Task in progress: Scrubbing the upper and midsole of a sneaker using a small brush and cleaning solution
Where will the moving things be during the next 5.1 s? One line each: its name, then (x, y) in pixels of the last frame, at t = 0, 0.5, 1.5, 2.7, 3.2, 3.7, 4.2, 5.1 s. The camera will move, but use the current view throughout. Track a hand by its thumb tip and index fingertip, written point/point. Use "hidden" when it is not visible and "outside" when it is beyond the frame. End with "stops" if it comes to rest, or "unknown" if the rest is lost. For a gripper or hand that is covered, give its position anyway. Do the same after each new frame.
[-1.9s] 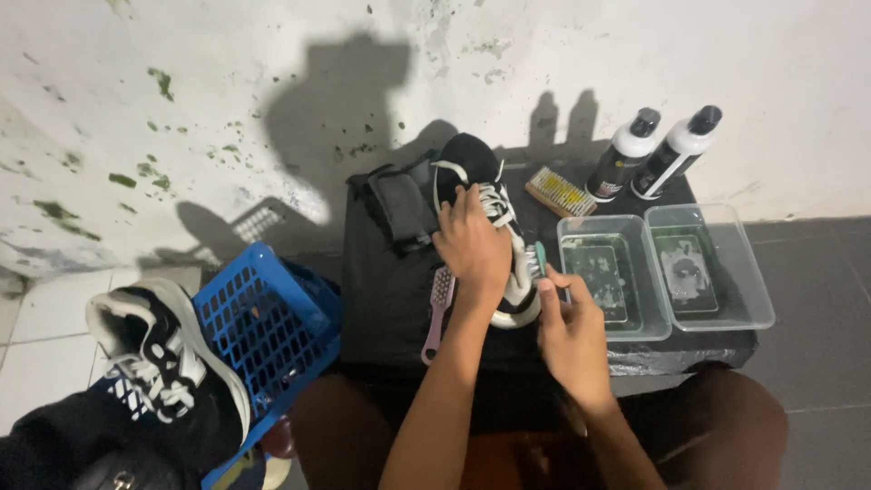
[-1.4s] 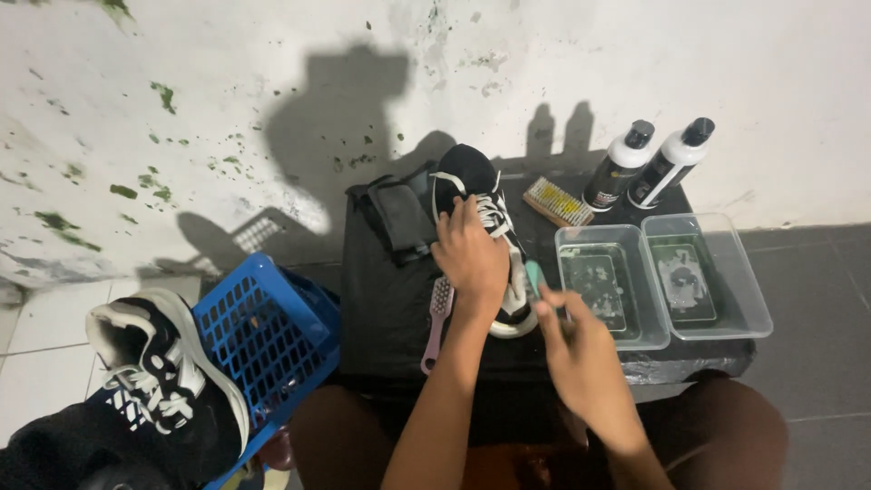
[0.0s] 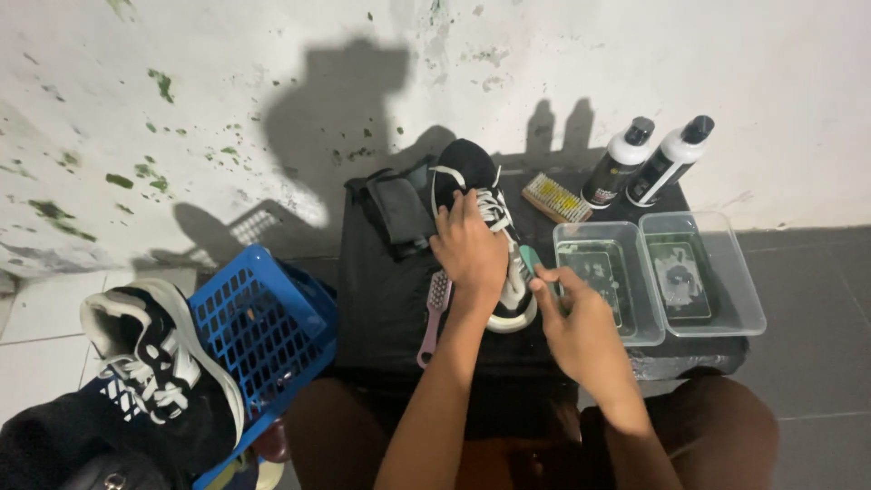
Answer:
small green scrub brush: (532, 264) (535, 281) (529, 261) (537, 278) (591, 271) (554, 249) (547, 236) (553, 229)
left hand: (485, 225)/(472, 193) (490, 233)/(470, 195) (489, 237)/(471, 198) (487, 233)/(470, 196) (489, 228)/(475, 189) (507, 231)/(517, 207) (521, 227)/(511, 209) (513, 227)/(509, 211)
right hand: (534, 281)/(538, 281) (543, 309)/(541, 302) (535, 287)/(532, 276) (533, 313)/(534, 294) (595, 287)/(594, 281) (574, 260)/(568, 258) (570, 236)/(577, 228) (575, 229)/(588, 222)

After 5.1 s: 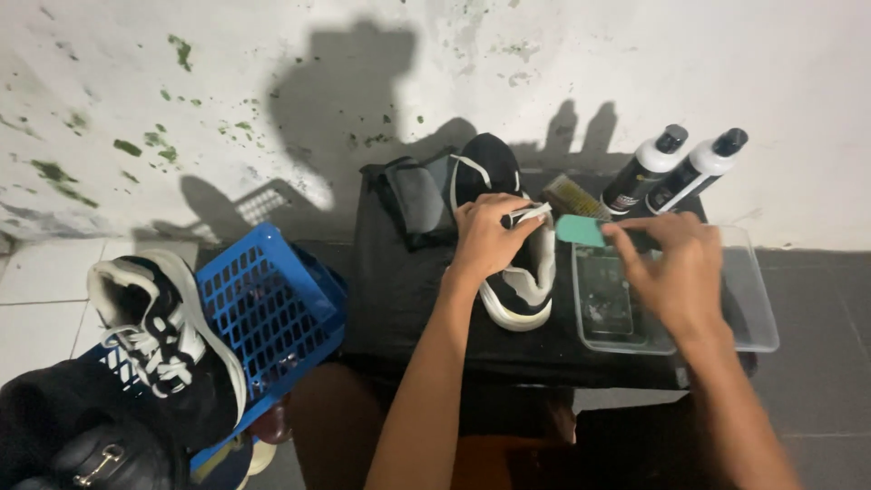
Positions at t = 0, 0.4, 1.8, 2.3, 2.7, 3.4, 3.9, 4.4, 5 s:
small green scrub brush: (584, 231) (622, 249) (554, 239) (577, 244) (567, 246) (580, 226) (551, 228) (629, 261) (575, 229)
left hand: (539, 225)/(535, 209) (543, 220)/(533, 206) (553, 209)/(533, 207) (558, 213)/(540, 212) (556, 211)/(537, 212) (547, 205)/(541, 213) (549, 205)/(541, 214) stops
right hand: (607, 233)/(622, 228) (656, 255)/(672, 254) (576, 238)/(593, 238) (606, 245)/(620, 245) (598, 245)/(611, 242) (613, 228)/(626, 230) (576, 223)/(592, 226) (656, 262)/(673, 270) (598, 231)/(625, 233)

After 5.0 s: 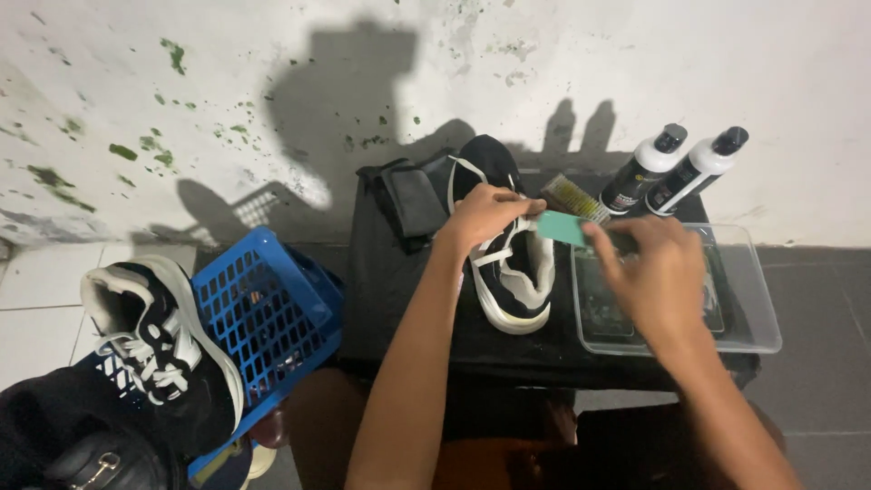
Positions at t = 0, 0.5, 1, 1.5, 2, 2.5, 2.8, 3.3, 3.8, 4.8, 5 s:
small green scrub brush: (565, 229) (550, 224) (550, 223) (542, 239) (550, 224) (592, 194) (562, 203) (528, 241) (553, 231) (534, 246) (567, 241)
right hand: (588, 230)/(616, 231) (582, 222)/(599, 221) (576, 213)/(593, 217) (560, 220)/(586, 223) (567, 210)/(594, 209) (625, 187)/(636, 192) (588, 193)/(604, 196) (552, 229)/(570, 232) (584, 221)/(600, 220) (556, 236)/(573, 234) (593, 226)/(615, 230)

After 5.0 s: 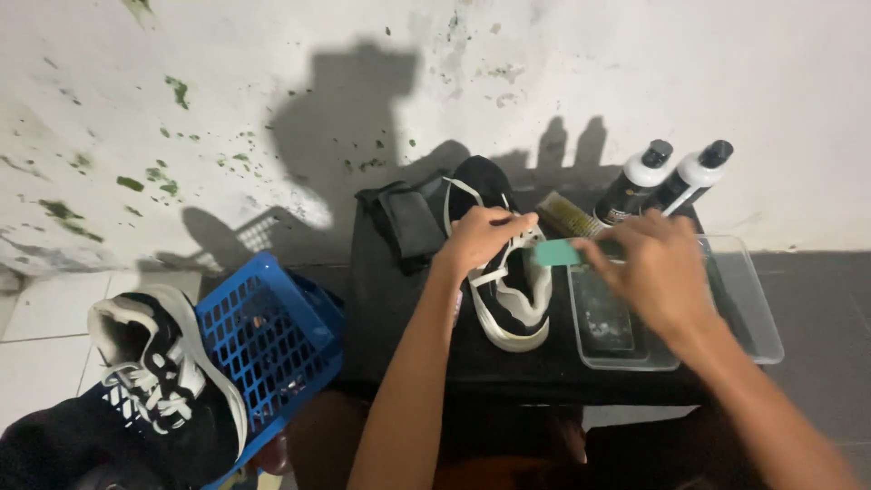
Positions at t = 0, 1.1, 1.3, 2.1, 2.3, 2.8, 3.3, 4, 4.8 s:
small green scrub brush: (559, 252) (580, 234) (529, 253) (533, 253) (563, 264) (545, 256) (539, 263) (601, 270) (563, 288)
right hand: (584, 237)/(605, 240) (604, 227)/(626, 230) (550, 241)/(567, 241) (554, 245)/(575, 245) (578, 249)/(627, 277) (569, 250)/(598, 259) (556, 247)/(584, 273) (629, 272)/(663, 288) (585, 290)/(613, 288)

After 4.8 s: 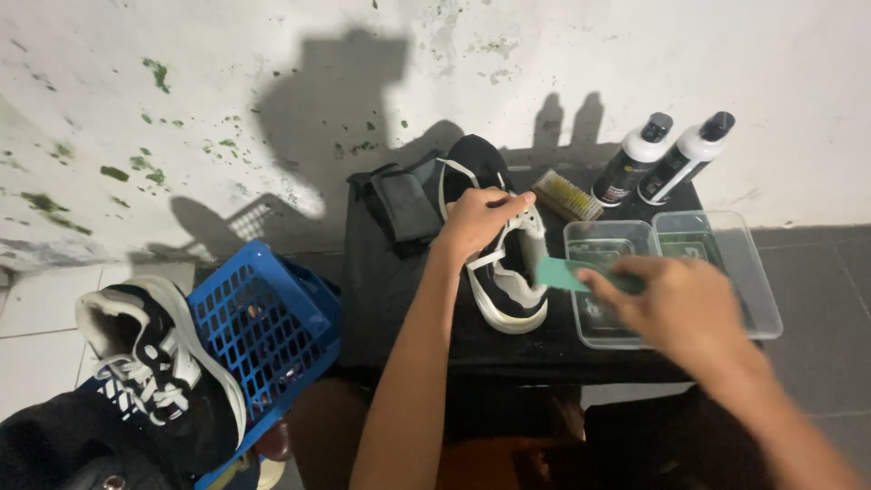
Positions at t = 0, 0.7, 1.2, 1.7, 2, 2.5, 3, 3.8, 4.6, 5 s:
small green scrub brush: (565, 275) (549, 250) (541, 263) (554, 269) (552, 247) (554, 260) (554, 256) (541, 253) (557, 240) (553, 266)
right hand: (587, 276)/(616, 275) (569, 249)/(609, 264) (562, 258)/(602, 287) (571, 265)/(620, 318) (576, 247)/(604, 257) (576, 266)/(600, 276) (578, 255)/(608, 277) (562, 256)/(586, 264) (586, 245)/(611, 252) (575, 260)/(608, 275)

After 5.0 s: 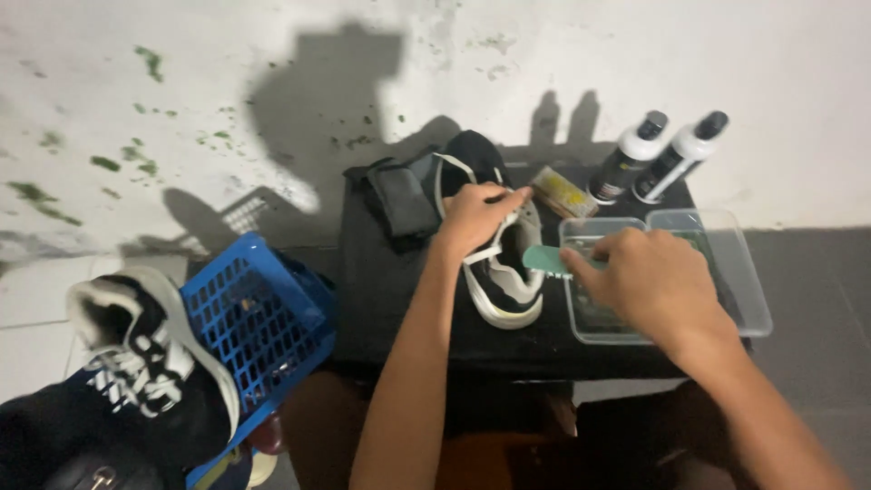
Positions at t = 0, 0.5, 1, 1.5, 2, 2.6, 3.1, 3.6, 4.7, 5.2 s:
small green scrub brush: (548, 260) (540, 268) (540, 274) (558, 296) (616, 273) (587, 266) (513, 254) (512, 268) (503, 257) (521, 279)
left hand: (526, 194)/(513, 203) (518, 195)/(517, 198) (520, 194)/(511, 198) (525, 194)/(511, 209) (524, 222)/(524, 196) (481, 257)/(494, 254) (494, 233)/(486, 214) (478, 217)/(474, 205) stops
right hand: (570, 253)/(602, 268) (564, 270)/(589, 276) (564, 275)/(591, 283) (581, 305)/(609, 319) (631, 296)/(634, 281) (611, 281)/(596, 272) (538, 264)/(534, 266) (539, 273)/(533, 275) (529, 299)/(523, 265) (566, 307)/(540, 286)

